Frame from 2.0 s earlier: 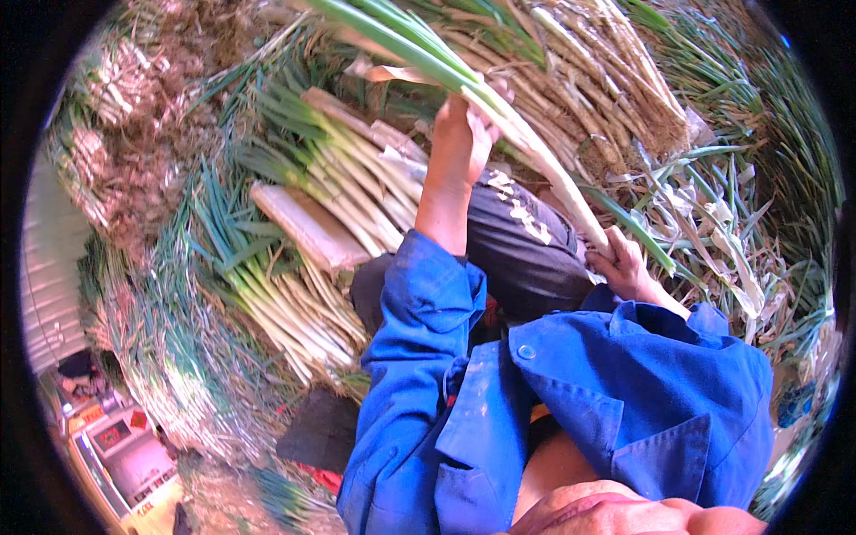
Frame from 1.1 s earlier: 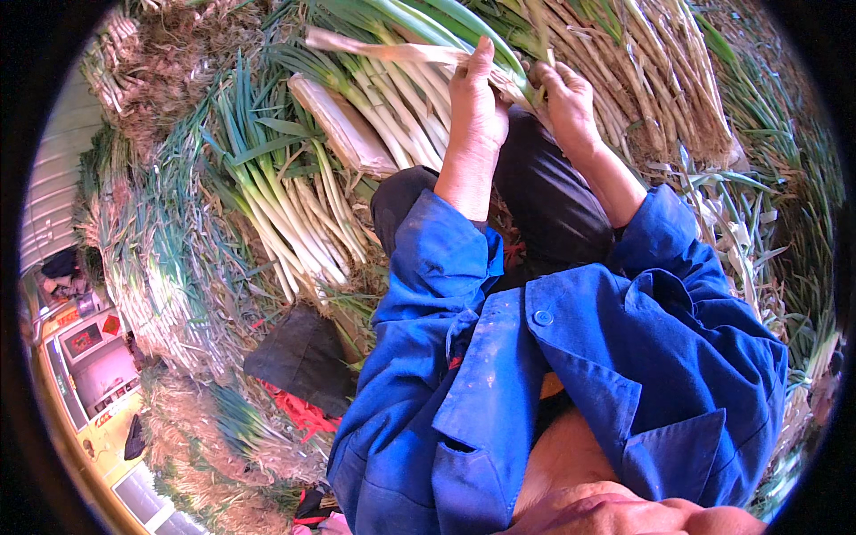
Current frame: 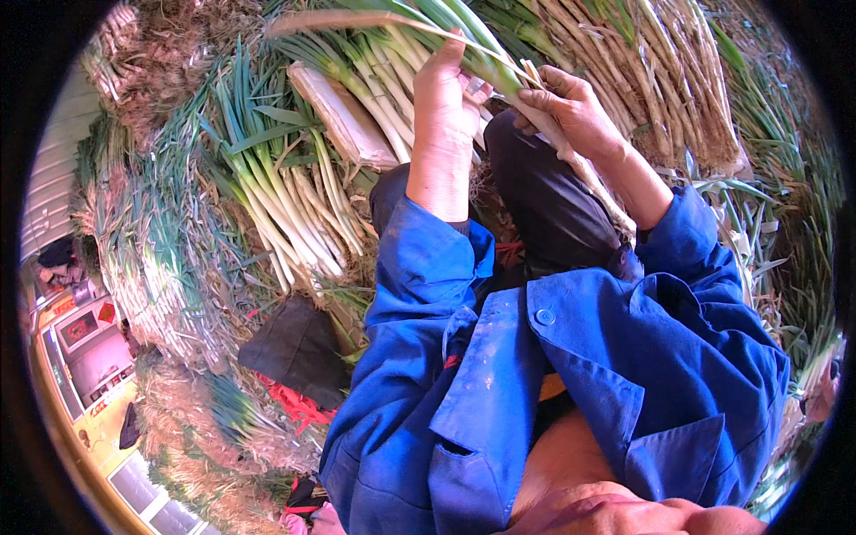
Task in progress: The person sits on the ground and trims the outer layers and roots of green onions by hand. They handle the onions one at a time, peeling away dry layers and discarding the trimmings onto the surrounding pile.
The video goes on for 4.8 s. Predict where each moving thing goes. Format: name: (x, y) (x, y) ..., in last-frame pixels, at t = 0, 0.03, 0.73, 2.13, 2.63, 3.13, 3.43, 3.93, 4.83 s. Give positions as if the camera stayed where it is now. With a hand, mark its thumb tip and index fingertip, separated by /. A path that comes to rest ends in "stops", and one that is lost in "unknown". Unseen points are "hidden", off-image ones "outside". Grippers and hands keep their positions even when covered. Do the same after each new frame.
long thick green onion: (524, 99) (524, 99) (522, 97) (451, 70) (424, 59) (412, 66) (437, 62) (464, 69) (469, 51)
left hand: (446, 29)/(461, 35) (449, 30)/(461, 34) (454, 37)/(470, 35) (324, 36)/(365, 28) (358, 15)/(359, 28) (285, 61)/(331, 38) (324, 35)/(365, 32) (335, 20)/(386, 23) (402, 5)/(448, 9)
right hand: (519, 92)/(518, 92) (518, 89)/(516, 90) (505, 73)/(501, 61) (674, 205)/(678, 189) (720, 224)/(732, 211) (598, 146)/(604, 124) (601, 150)/(601, 135) (596, 153)/(595, 169) (477, 67)/(493, 55)

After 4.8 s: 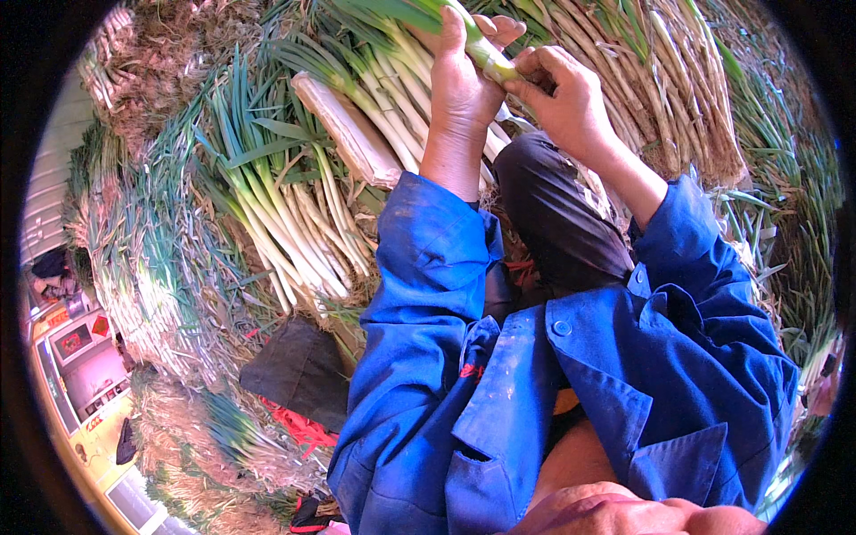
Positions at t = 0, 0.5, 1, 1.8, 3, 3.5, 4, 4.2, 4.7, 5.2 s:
long thick green onion: (502, 70) (506, 69) (513, 70) (523, 81) (384, 91) (449, 76) (459, 90) (470, 90) (428, 86) (411, 104)
left hand: (433, 16)/(482, 24) (463, 13)/(482, 21) (481, 15)/(501, 28) (474, 19)/(484, 23) (255, 89)/(292, 80) (276, 80)/(351, 52) (282, 78)/(357, 58) (300, 73)/(372, 56) (271, 95)/(307, 94) (245, 89)/(274, 98)
right hand: (508, 88)/(525, 75) (519, 88)/(525, 74) (527, 84)/(534, 77) (541, 72)/(536, 81) (739, 285)/(743, 288) (596, 104)/(586, 135) (697, 213)/(698, 218) (705, 216)/(704, 222) (768, 187)/(767, 208) (722, 275)/(721, 280)

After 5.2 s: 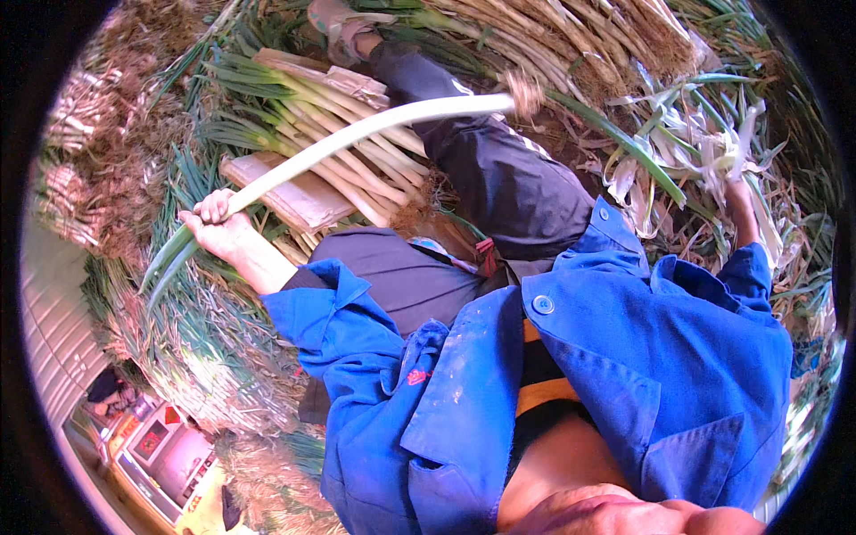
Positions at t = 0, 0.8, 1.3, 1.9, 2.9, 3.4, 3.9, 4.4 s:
long thick green onion: (308, 158) (329, 125) (489, 103) (451, 101) (451, 77) (467, 79) stops
long thick green onion: (498, 48) (489, 80) (569, 101) (507, 110) (531, 71) (523, 80) (527, 81) (519, 86)
left hand: (177, 227)/(199, 224) (212, 129)/(247, 111) (462, 40)/(450, 33) (449, 27)/(431, 11) (431, 13)/(428, 8) (453, 2)/outside (460, 0)/outside outside
right hand: (713, 167)/(714, 172) (521, 109)/(527, 107) (604, 153)/(609, 129) (481, 53)/(461, 47) (514, 61)/(519, 49) (508, 62)/(514, 52) (525, 57)/(528, 56) (504, 57)/(503, 54)

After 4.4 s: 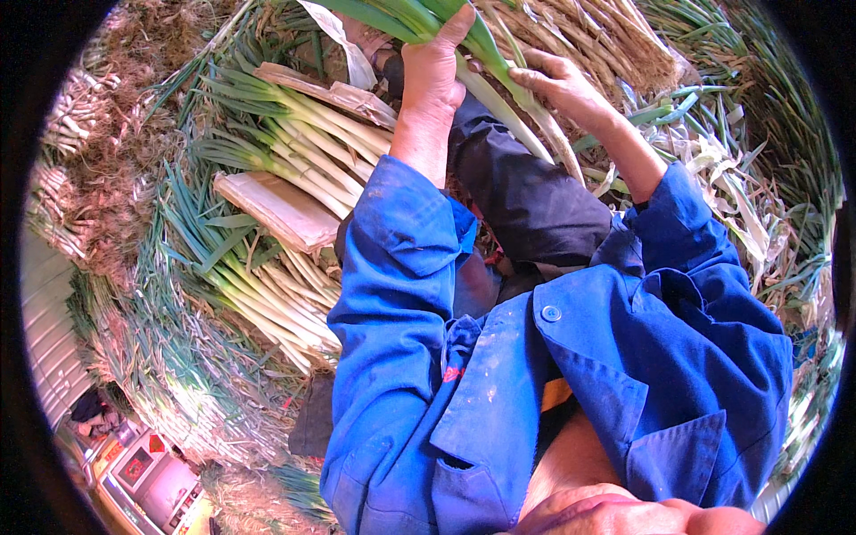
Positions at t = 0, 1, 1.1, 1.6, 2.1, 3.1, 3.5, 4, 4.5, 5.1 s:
long thick green onion: (484, 94) (456, 65) (453, 65) (394, 59) (398, 95) (360, 114) (360, 86) (345, 79) (325, 116) (314, 136)
long thick green onion: (527, 99) (480, 41) (478, 41) (409, 31) (414, 70) (381, 88) (372, 63) (351, 54) (330, 95) (317, 113)
left hand: (471, 9)/outside (379, 3)/(385, 7) (378, 3)/(386, 8) (277, 37)/(296, 38) (297, 47)/(298, 49) (241, 81)/(251, 85) (247, 76)/(267, 68) (215, 91)/(252, 71) (193, 127)/(233, 82) (201, 127)/(220, 102)
right hand: (512, 72)/(509, 70) (729, 199)/(728, 199) (743, 214)/(743, 214) (774, 274)/(776, 279) (683, 184)/(698, 165) (683, 305)/(690, 308) (667, 294)/(674, 292) (727, 181)/(732, 170) (575, 195)/(568, 181) (509, 222)/(502, 212)

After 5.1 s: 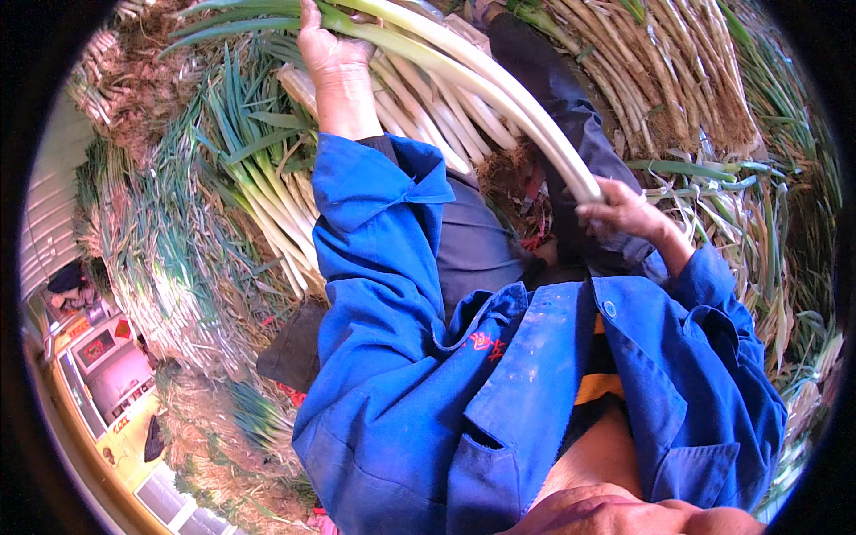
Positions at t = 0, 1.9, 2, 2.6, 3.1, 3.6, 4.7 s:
long thick green onion: (415, 53) (412, 81) (412, 81) (412, 81) (412, 81) (412, 81) hidden
long thick green onion: (431, 32) (430, 66) (430, 66) (430, 66) (430, 66) (430, 66) hidden
long pale strip of onion skin: (463, 27) outside outside (634, 126) (751, 234) hidden hidden
left hand: (300, 2)/outside outside outside (711, 288)/(740, 221) (720, 304)/(741, 256) (652, 195)/(647, 171) (677, 221)/(699, 193)
right hand: (577, 210)/(570, 198) (531, 166)/(531, 161) (531, 166)/(531, 162) (708, 129)/(694, 107) (730, 203)/(731, 172) (766, 318)/(778, 308) (736, 85)/(739, 84)

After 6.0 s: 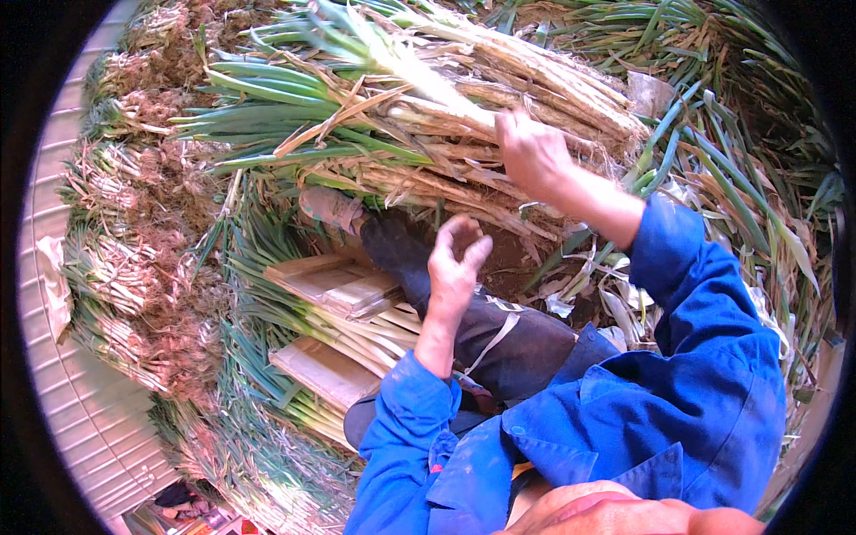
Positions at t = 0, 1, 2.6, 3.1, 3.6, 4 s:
pair of thin green onions: (448, 96) (371, 283) hidden (372, 312) (315, 393) (325, 438)
left hand: (486, 242)/(472, 223) (356, 257)/(377, 262) unknown
right hand: (511, 135)/(509, 125) (568, 163)/(573, 135) (561, 163)/(575, 153) (486, 352)/(476, 314) (469, 379)/(463, 359) (451, 407)/(459, 389)

